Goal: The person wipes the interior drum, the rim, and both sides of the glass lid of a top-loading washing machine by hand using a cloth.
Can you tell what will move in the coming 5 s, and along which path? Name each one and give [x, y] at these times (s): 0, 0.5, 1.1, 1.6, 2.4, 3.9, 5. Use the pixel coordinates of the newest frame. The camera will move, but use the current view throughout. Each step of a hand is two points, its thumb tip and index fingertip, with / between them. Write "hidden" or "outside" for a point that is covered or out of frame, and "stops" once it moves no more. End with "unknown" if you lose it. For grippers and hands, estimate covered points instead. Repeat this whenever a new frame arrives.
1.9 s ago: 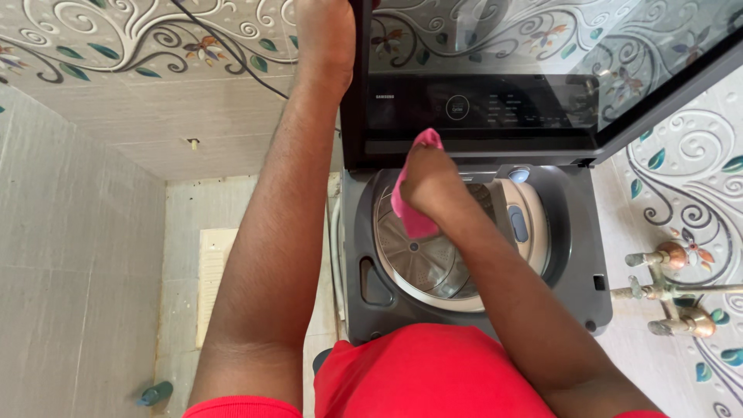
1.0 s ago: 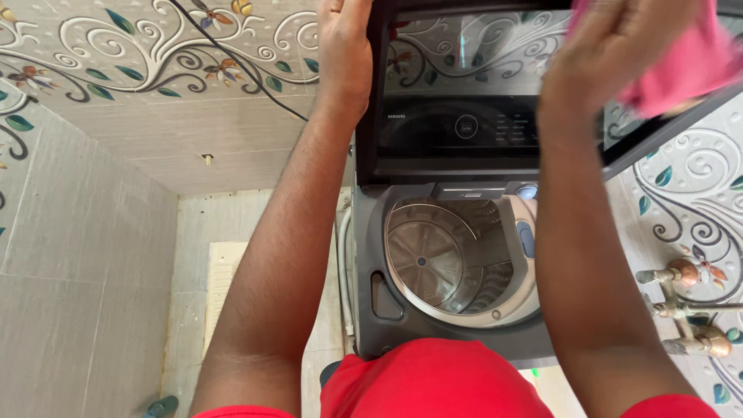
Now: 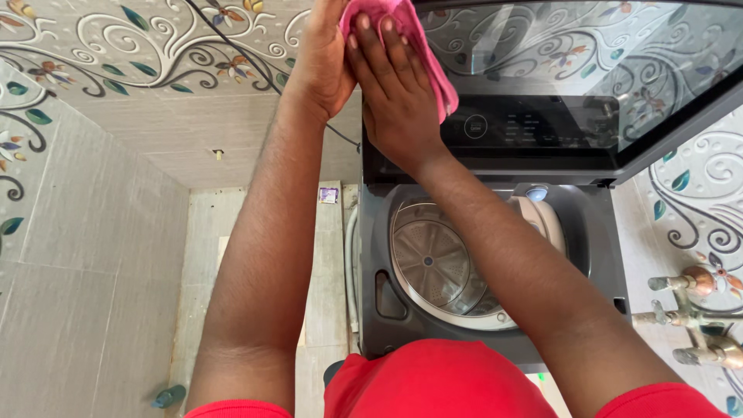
pink cloth: [406, 41] [401, 162] [394, 207] [361, 261] [351, 230] [379, 283] [550, 330]
left hand: outside [350, 136]/[368, 161] [356, 193]/[355, 176] [345, 264]/[348, 246] [330, 286]/[331, 272] [319, 268]/[350, 251] [385, 287]/[352, 278]
right hand: [375, 84]/[352, 37] [374, 195]/[358, 173] [377, 243]/[363, 221] [361, 292]/[351, 278] [355, 254]/[350, 225] [367, 316]/[352, 288] [522, 362]/[528, 371]

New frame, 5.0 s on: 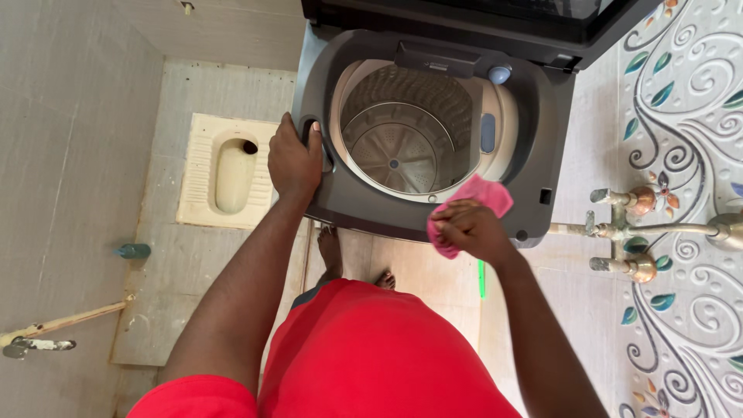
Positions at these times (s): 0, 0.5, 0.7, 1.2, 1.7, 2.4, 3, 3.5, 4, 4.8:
pink cloth: [476, 203] [513, 207] [520, 201] [544, 117] [550, 91] [527, 203] [375, 194] [317, 127] [387, 66] [313, 96]
left hand: [316, 126]/[286, 115] [319, 126]/[285, 115] [317, 126]/[284, 114] [320, 125]/[284, 110] [323, 126]/[286, 111] [318, 124]/[284, 113] [303, 115]/[280, 110] [281, 112]/[292, 114] [291, 87]/[290, 103] [272, 83]/[292, 103]
right hand: [441, 229]/[446, 239] [518, 196]/[518, 187] [483, 193]/[536, 186] [522, 123]/[583, 101] [518, 96]/[587, 88] [494, 207]/[546, 194] [345, 207]/[364, 171] [307, 104]/[341, 84] [373, 20]/[382, 37] [302, 112]/[319, 93]

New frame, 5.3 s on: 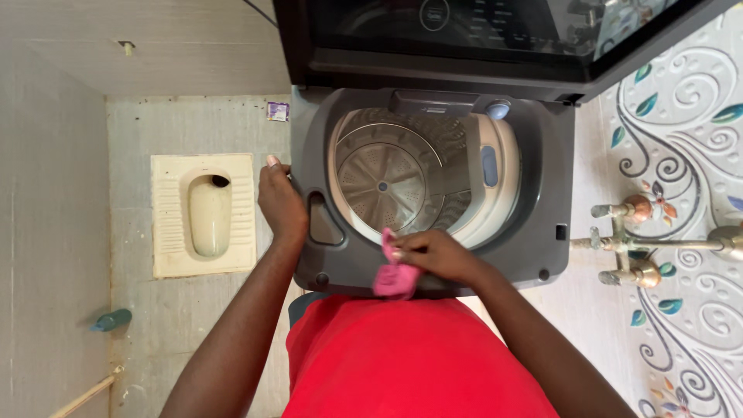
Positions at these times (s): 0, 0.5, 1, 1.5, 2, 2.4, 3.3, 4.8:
pink cloth: [394, 272] [536, 198] [499, 135] [473, 127] [486, 130] [492, 175] [483, 206] [433, 224]
left hand: [270, 160]/[288, 172] [290, 154]/[297, 171] [304, 150]/[299, 163] [317, 152]/[298, 165] [317, 156]/[295, 166] [472, 206]/[469, 161] [428, 197]/[421, 191] [383, 214]/[377, 212]
right hand: [399, 261]/[393, 249] [514, 178]/[533, 179] [500, 150]/[507, 105] [484, 146]/[478, 111] [486, 167]/[485, 131] [515, 208]/[520, 166] [532, 219]/[525, 207] [465, 239]/[464, 236]

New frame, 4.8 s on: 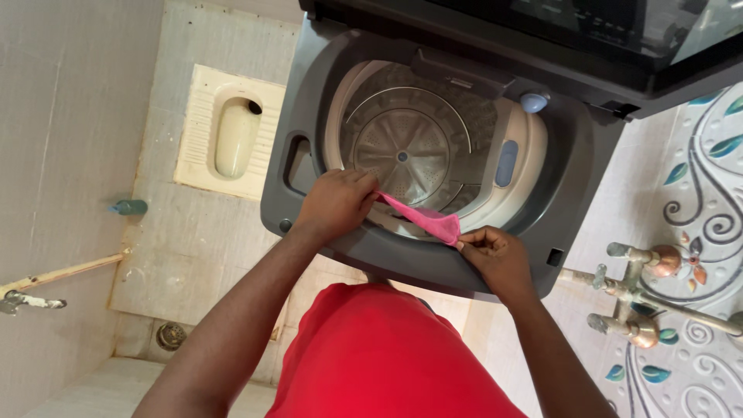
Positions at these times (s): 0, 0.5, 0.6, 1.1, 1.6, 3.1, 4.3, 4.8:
pink cloth: [427, 221] [430, 218] [432, 218] [454, 208] [427, 194] [423, 71] [508, 112] [501, 123]
left hand: [375, 196]/[370, 192] [376, 190]/[371, 186] [377, 190]/[371, 186] [411, 171]/[403, 173] [414, 85]/[411, 76] [335, 85]/[332, 85] [333, 92]/[332, 89] [334, 92]/[332, 92]
right hand: [460, 246]/[460, 242] [459, 242]/[461, 238] [460, 240]/[462, 233] [508, 231]/[512, 212] [449, 165]/[439, 158] [401, 81]/[411, 74] [530, 91]/[530, 90] [517, 109]/[525, 119]

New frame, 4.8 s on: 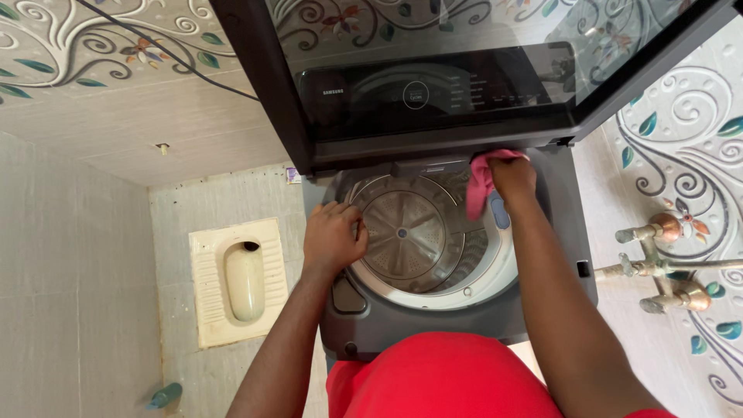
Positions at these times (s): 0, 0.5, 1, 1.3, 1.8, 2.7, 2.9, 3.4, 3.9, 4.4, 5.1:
pink cloth: [484, 176] [479, 173] [484, 171] [474, 191] [478, 198] [467, 197] [475, 190] [475, 187] [476, 189] [474, 190] [468, 179]
right hand: [491, 162]/[500, 165] [500, 162]/[482, 157] [499, 156]/[484, 155] [487, 169]/[497, 177] [483, 187]/[489, 171] [504, 160]/[493, 162] [505, 160]/[495, 161] [508, 146]/[486, 149] [501, 148]/[493, 144] [493, 162]/[486, 156] [504, 161]/[490, 156]

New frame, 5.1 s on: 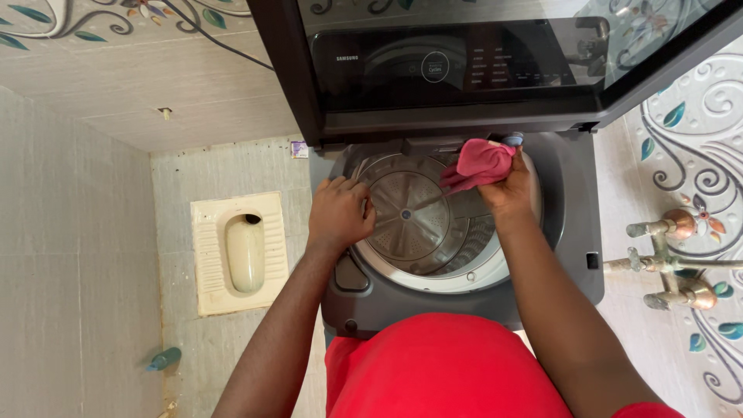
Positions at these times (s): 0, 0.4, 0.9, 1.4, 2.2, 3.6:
pink cloth: [481, 164] [479, 162] [477, 161] [472, 163] [491, 191] [498, 178]
right hand: [520, 146]/[505, 141] [524, 142]/[499, 136] [521, 143]/[500, 139] [518, 133]/[496, 131] [523, 165]/[521, 160] [505, 156]/[511, 154]

